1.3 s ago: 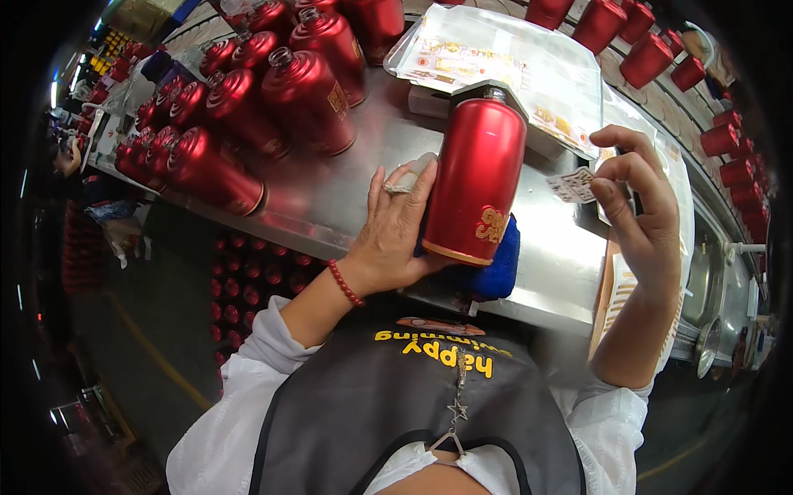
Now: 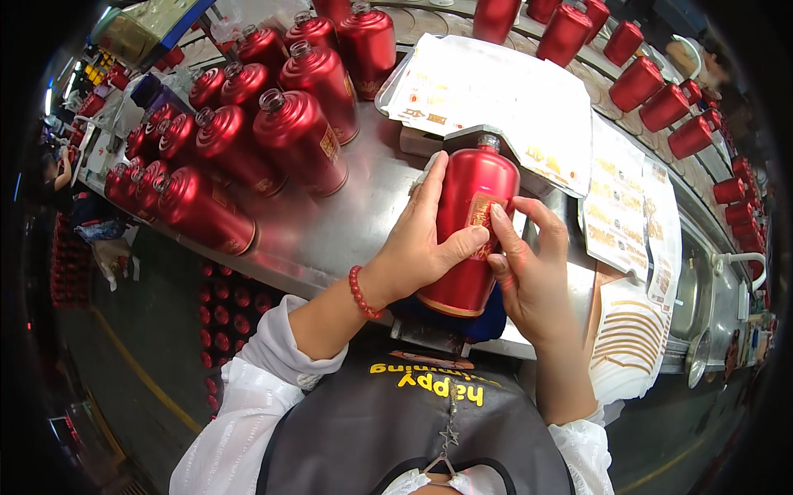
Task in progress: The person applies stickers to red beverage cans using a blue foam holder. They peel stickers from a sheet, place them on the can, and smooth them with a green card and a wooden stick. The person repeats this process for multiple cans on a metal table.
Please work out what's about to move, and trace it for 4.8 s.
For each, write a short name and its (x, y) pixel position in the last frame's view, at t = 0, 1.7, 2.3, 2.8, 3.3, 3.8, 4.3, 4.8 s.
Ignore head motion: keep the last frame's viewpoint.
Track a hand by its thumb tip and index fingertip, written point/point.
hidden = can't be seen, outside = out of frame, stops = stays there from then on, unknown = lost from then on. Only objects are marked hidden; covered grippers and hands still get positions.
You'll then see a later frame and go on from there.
square gold character sticker: (483, 223) (569, 194) (489, 221) (483, 222) (483, 221) (482, 221) (483, 214) (487, 208)
left hand: (483, 234)/(440, 159) (455, 324)/(431, 205) (461, 244)/(435, 164) (478, 207)/(451, 153) (476, 211)/(452, 153) (473, 214)/(451, 156) (469, 214)/(450, 152) (475, 220)/(450, 152)
right hand: (491, 256)/(493, 210) (599, 187)/(606, 191) (500, 202)/(514, 198) (497, 250)/(501, 206) (494, 250)/(502, 203) (490, 255)/(497, 205) (491, 257)/(498, 211) (520, 249)/(505, 208)

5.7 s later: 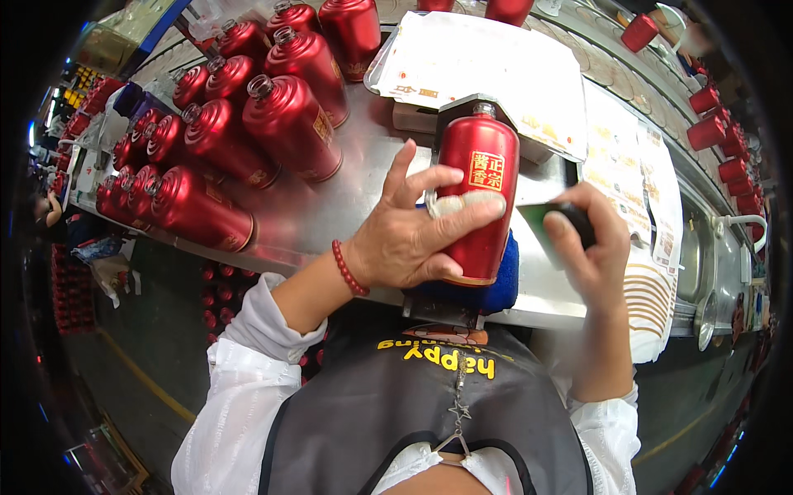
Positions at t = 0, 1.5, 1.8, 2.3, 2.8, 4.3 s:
red bottle: (475, 198) (472, 205) (493, 208) (254, 207) stops
red bottle: hidden hidden hidden hidden outside (479, 200)
green card with black grip: (555, 226) (490, 143) (581, 204) (564, 145) hidden hidden
square gold character sticker: (486, 177) (487, 193) (520, 181) (275, 209) (284, 194) (284, 194)
left hand: (469, 280)/(493, 208) (454, 103)/(481, 123) (496, 110)/(499, 128) (223, 162)/(210, 155) (227, 202)/(194, 182) (483, 132)/(496, 142)
right hand: (540, 221)/(547, 207) (493, 131)/(494, 122) (578, 189)/(581, 175) (566, 124)/(559, 98) outside (609, 153)/(593, 136)

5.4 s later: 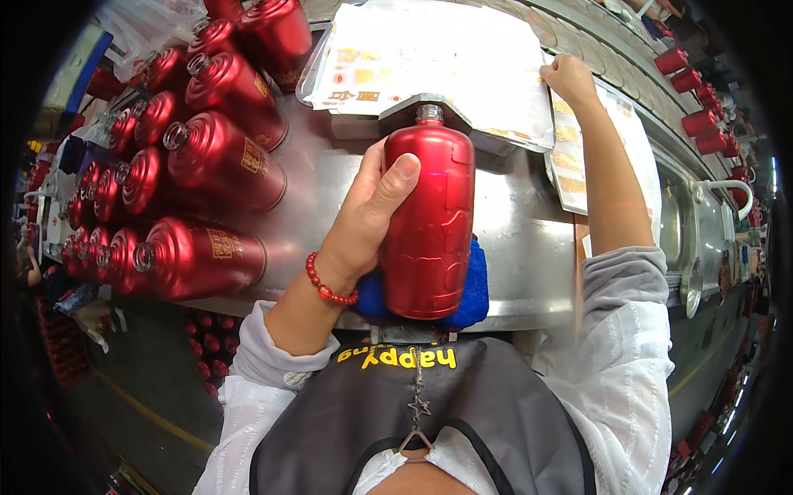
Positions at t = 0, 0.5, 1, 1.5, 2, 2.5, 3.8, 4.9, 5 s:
green card with black grip: hidden hidden hidden (634, 223) (486, 149) (484, 147) hidden hidden hidden
sticker with two large gold characters: hidden (467, 46) (489, 74) (533, 230) (449, 204) (443, 205) (439, 205) stops
left hand: (411, 156)/(427, 144) (392, 156)/(419, 135) (403, 163)/(428, 141) (388, 159)/(412, 134) (442, 229)/(384, 143) (423, 216)/(382, 143) (427, 224)/(383, 146) (424, 155)/(405, 123) (427, 149)/(409, 122)
right hand: (538, 68)/(550, 71) (470, 20)/(480, 23) (511, 56)/(524, 56) (564, 233)/(588, 208) (443, 152)/(461, 145) (444, 149)/(465, 146) (480, 138)/(476, 108) (448, 231)/(475, 151) (447, 231)/(477, 151)

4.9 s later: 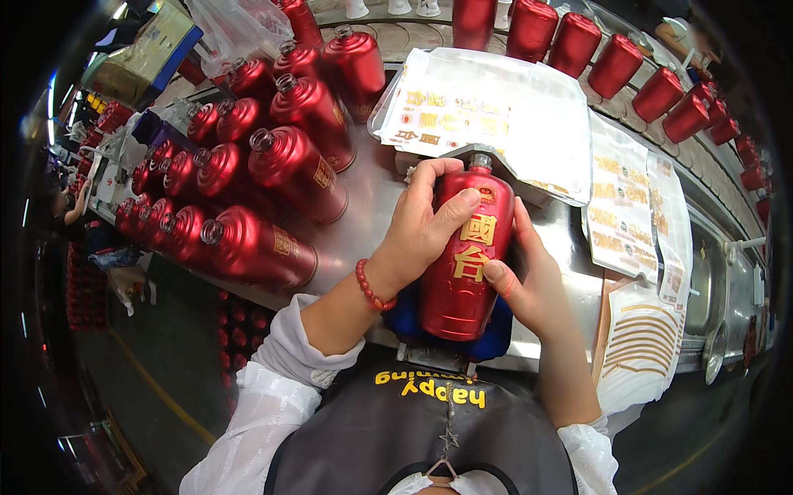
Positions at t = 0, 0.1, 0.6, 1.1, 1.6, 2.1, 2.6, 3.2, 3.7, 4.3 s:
left hand: (470, 196)/(458, 167) (473, 191)/(462, 167) (461, 175)/(470, 160) (478, 184)/(471, 174) (467, 183)/(463, 166) (462, 227)/(449, 169) (457, 273)/(446, 194) (459, 197)/(464, 158) (482, 226)/(494, 185) (467, 244)/(483, 195)
right hand: (482, 265)/(516, 199) (481, 266)/(517, 199) (481, 267)/(518, 200) (482, 268)/(519, 199) (482, 266)/(516, 201) (496, 257)/(516, 203) (484, 265)/(516, 200) (480, 270)/(518, 200) (480, 271)/(516, 201) (526, 236)/(550, 188)

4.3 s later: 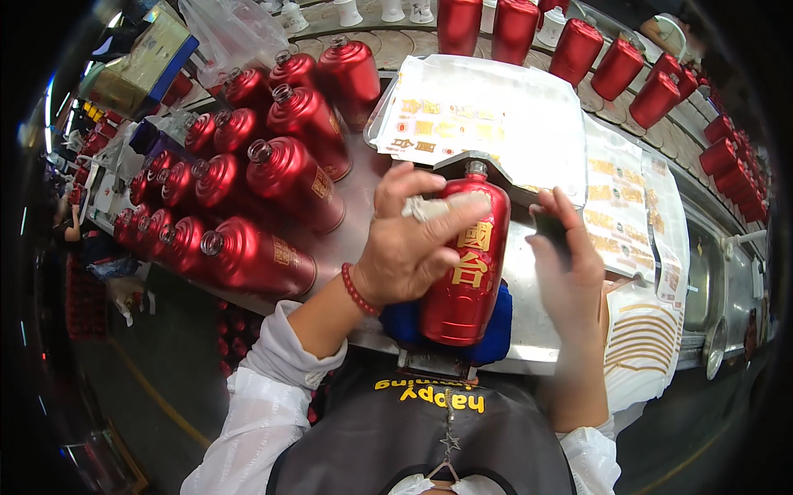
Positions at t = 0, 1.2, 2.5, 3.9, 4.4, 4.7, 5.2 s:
red bottle: (465, 257) (462, 260) (447, 263) (468, 253) stops
green card with black grip: (551, 235) (511, 277) hidden hidden hidden hidden hidden
sticker with two large gold characters: (473, 251) (472, 251) (440, 259) (477, 243) stops
gold band sticker with green emblem: hidden hidden (653, 209) (510, 245) (475, 302) (468, 296) (470, 295)
left hand: (463, 251)/(477, 202) (456, 275)/(479, 227) (438, 327)/(404, 250) (468, 257)/(482, 233) (435, 294)/(426, 300) (430, 290)/(420, 295) (431, 291)/(418, 291)
right hand: (521, 241)/(543, 193) (510, 252)/(508, 248) (637, 179)/(640, 173) (650, 238)/(658, 219) (538, 311)/(546, 317) (528, 303)/(536, 312) (522, 298)/(529, 298)

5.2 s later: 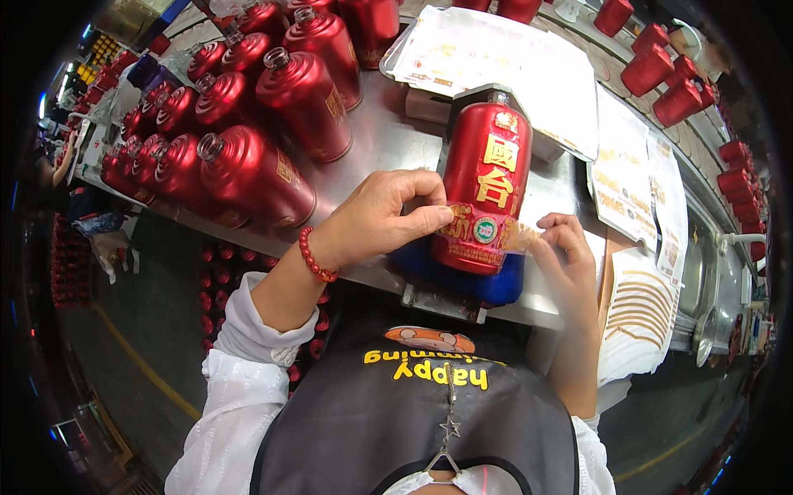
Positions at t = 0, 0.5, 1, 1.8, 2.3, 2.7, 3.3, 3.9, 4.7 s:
green card with black grip: hidden (534, 238) (533, 237) (556, 236) (516, 271) (524, 270) (533, 257) (543, 243) (525, 273)
sticker with two large gold characters: (498, 168) (494, 166) (497, 168) (497, 168) (507, 172) (509, 170) (468, 162) (460, 158) hidden
gold band sticker with green emblem: (486, 230) (482, 229) (485, 229) (483, 230) (495, 231) (495, 231) (457, 221) (456, 220) (468, 224)
left hand: (449, 218)/(432, 220) (445, 217)/(428, 218) (462, 248)/(441, 161) (458, 277)/(441, 168) (466, 268)/(480, 226) (457, 264)/(441, 195) (472, 269)/(437, 171) (472, 270)/(438, 173) (463, 270)/(484, 214)
right hand: (536, 241)/(542, 244) (505, 234)/(522, 220) (492, 255)/(524, 214) (526, 236)/(548, 201) (521, 250)/(519, 237) (533, 249)/(529, 229) (517, 276)/(502, 228) (540, 220)/(544, 206) (525, 252)/(524, 235)

